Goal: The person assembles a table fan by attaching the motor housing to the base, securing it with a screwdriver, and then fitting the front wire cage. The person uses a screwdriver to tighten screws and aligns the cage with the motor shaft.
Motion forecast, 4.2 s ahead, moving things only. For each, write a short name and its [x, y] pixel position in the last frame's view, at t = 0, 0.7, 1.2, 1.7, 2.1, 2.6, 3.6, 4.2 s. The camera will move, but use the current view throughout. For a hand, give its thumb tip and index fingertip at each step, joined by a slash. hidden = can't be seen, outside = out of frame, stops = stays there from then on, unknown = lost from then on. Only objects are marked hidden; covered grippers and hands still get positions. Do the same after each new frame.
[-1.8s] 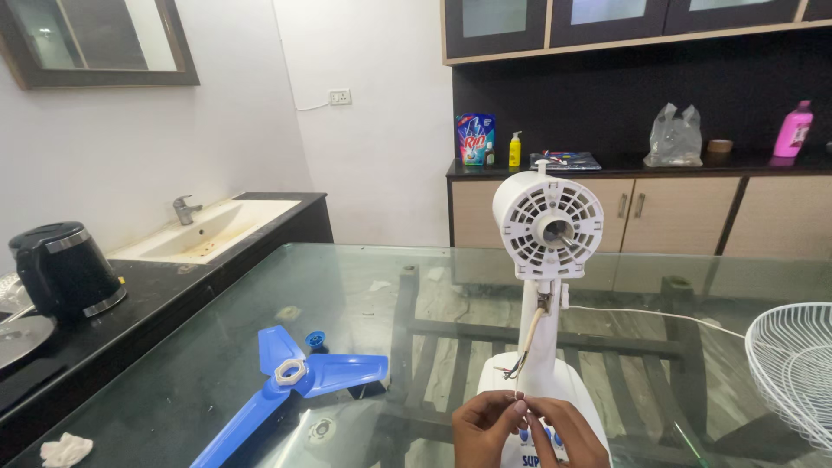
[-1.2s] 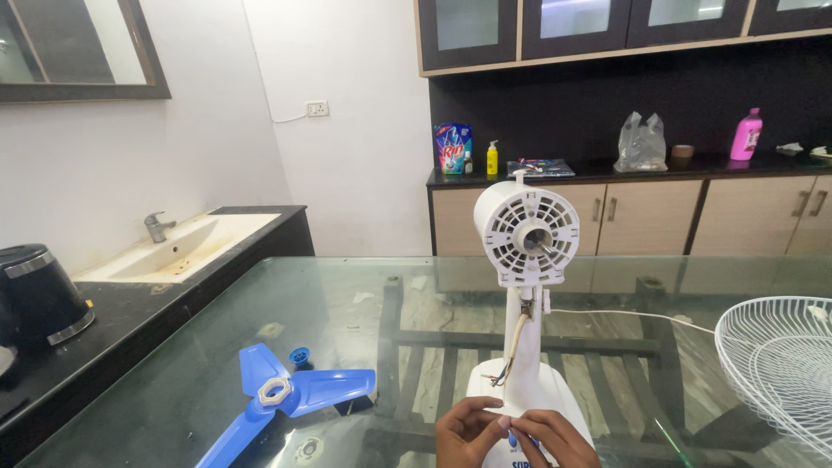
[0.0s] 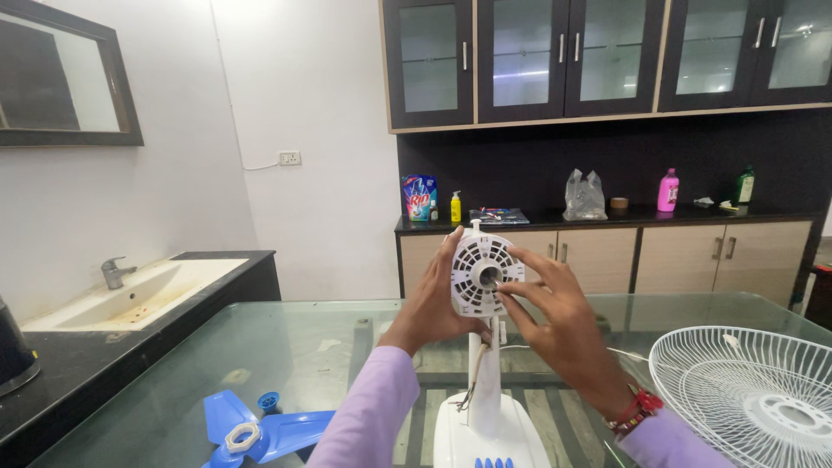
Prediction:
green-handled screwdriver: [612, 452] hidden hidden [546, 419] [607, 408] [611, 456] hidden hidden
right hand: [502, 306]/[502, 289] [476, 291]/[476, 282] [471, 281]/[479, 267] [471, 283]/[477, 276] [477, 293]/[476, 279] [506, 310]/[505, 281] outside/[645, 465] [665, 448]/[671, 435]

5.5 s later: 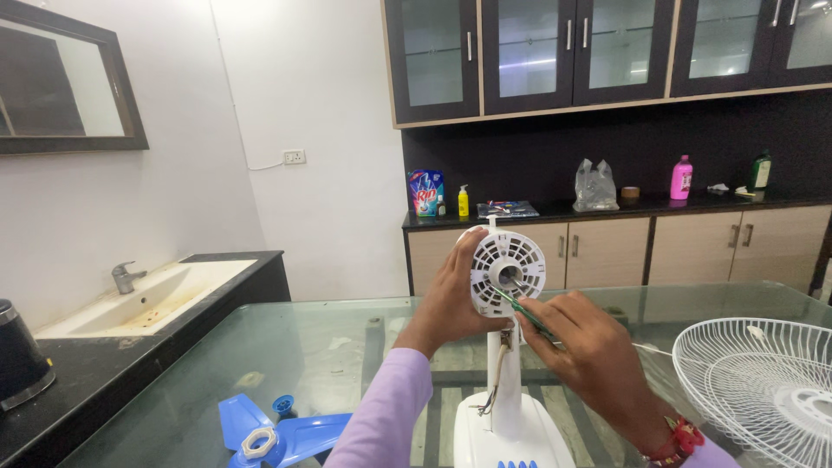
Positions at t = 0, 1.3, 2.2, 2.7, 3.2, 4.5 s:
green-handled screwdriver: [524, 312] [503, 290] [532, 297] [525, 301] [520, 298] [503, 290]
right hand: [523, 328]/[525, 303] [505, 310]/[527, 303] [532, 320]/[536, 292] [520, 318]/[523, 292] [514, 317]/[522, 292] [482, 302]/[523, 319]

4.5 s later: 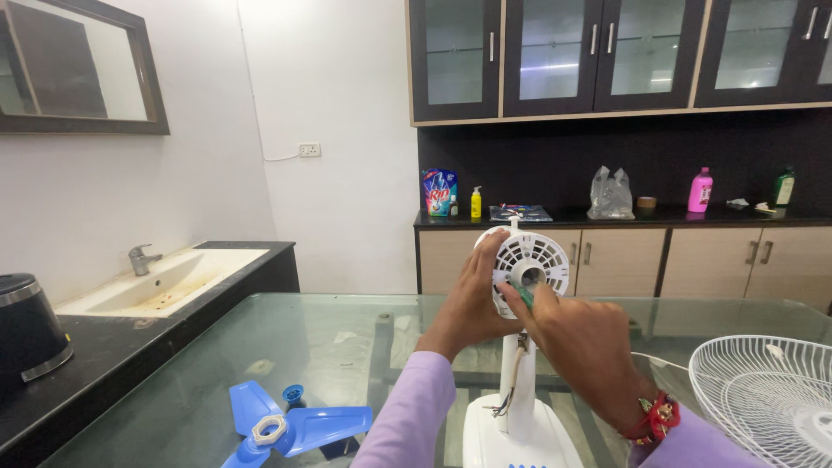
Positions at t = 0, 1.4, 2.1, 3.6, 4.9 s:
green-handled screwdriver: [525, 294] [545, 304] [558, 300] [549, 297] [558, 299]
right hand: [506, 305]/[546, 324] [540, 322]/[547, 297] [559, 321]/[562, 300] [539, 315]/[558, 300] [561, 319]/[559, 290]

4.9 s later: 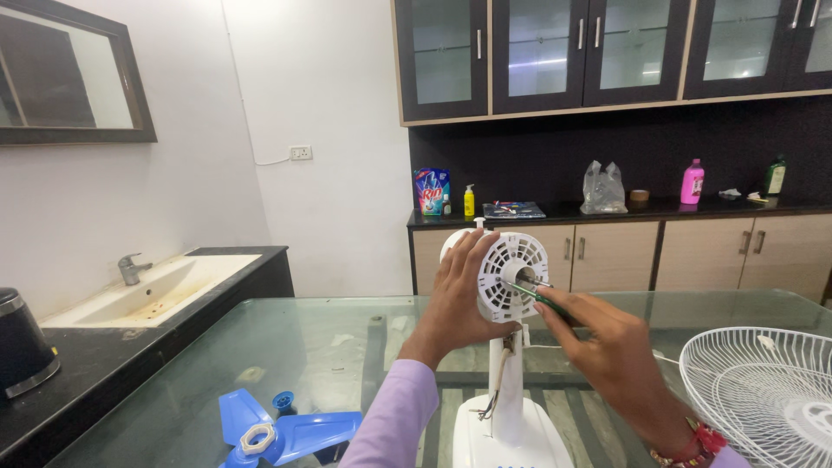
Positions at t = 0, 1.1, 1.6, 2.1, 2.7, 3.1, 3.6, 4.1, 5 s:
right hand: [544, 319]/[542, 290] [540, 299]/[564, 318] [546, 321]/[541, 290] [537, 320]/[538, 294] [527, 294]/[548, 321] [545, 321]/[543, 292] [534, 317]/[536, 292] [527, 283]/[550, 324] [537, 317]/[536, 293]

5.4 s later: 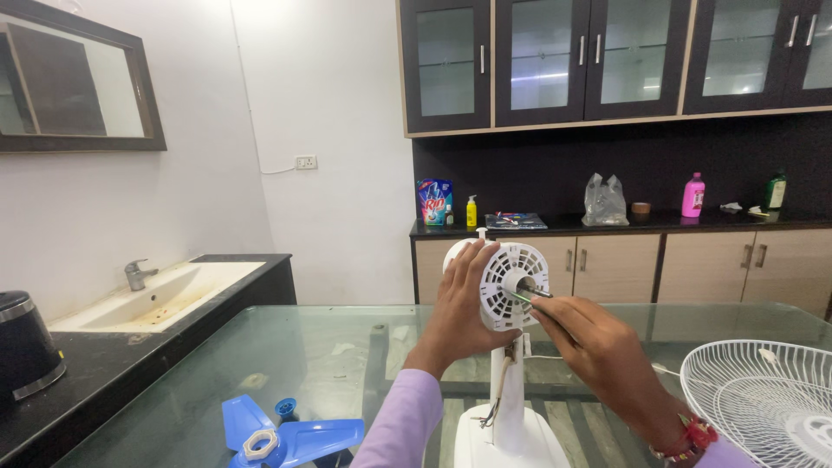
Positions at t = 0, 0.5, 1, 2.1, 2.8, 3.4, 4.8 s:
right hand: [539, 329]/[537, 304] [541, 331]/[541, 306] [541, 330]/[539, 306] [539, 302]/[563, 341] [545, 327]/[542, 298] [541, 329]/[535, 301] [537, 324]/[541, 302]

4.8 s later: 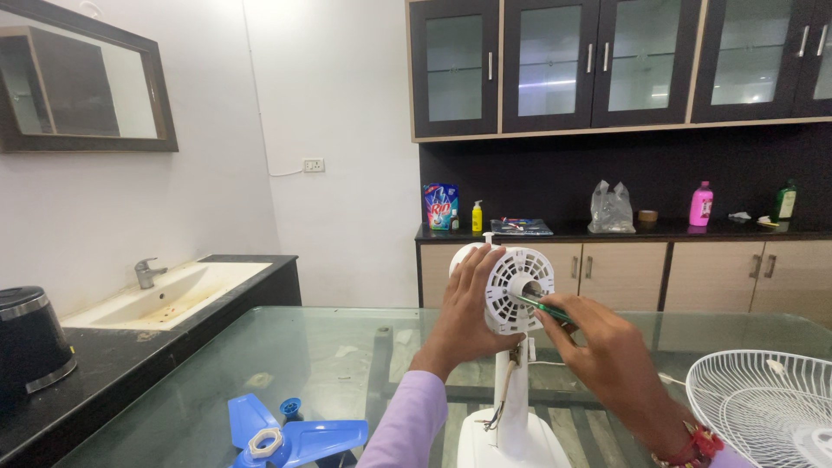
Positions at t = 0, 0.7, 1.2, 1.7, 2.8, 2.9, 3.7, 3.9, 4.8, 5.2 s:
green-handled screwdriver: [546, 309] [548, 310] [544, 308] [542, 307] [542, 311] [543, 312] [532, 308] [532, 310] [620, 367] [617, 457]
left hand: [521, 338]/[501, 250] [521, 337]/[501, 249] [521, 339]/[501, 249] [519, 336]/[498, 249] [519, 339]/[499, 250] [520, 338]/[499, 250] [518, 338]/[499, 251] [518, 336]/[497, 250] [520, 345]/[467, 294] [493, 319]/[478, 303]
right hand: [543, 328]/[547, 306] [544, 331]/[550, 309] [540, 329]/[547, 309] [528, 304]/[558, 333] [544, 331]/[543, 306] [545, 332]/[544, 307] [535, 332]/[540, 308] [529, 326]/[536, 306] [618, 384]/[627, 362] [615, 449]/[625, 443]

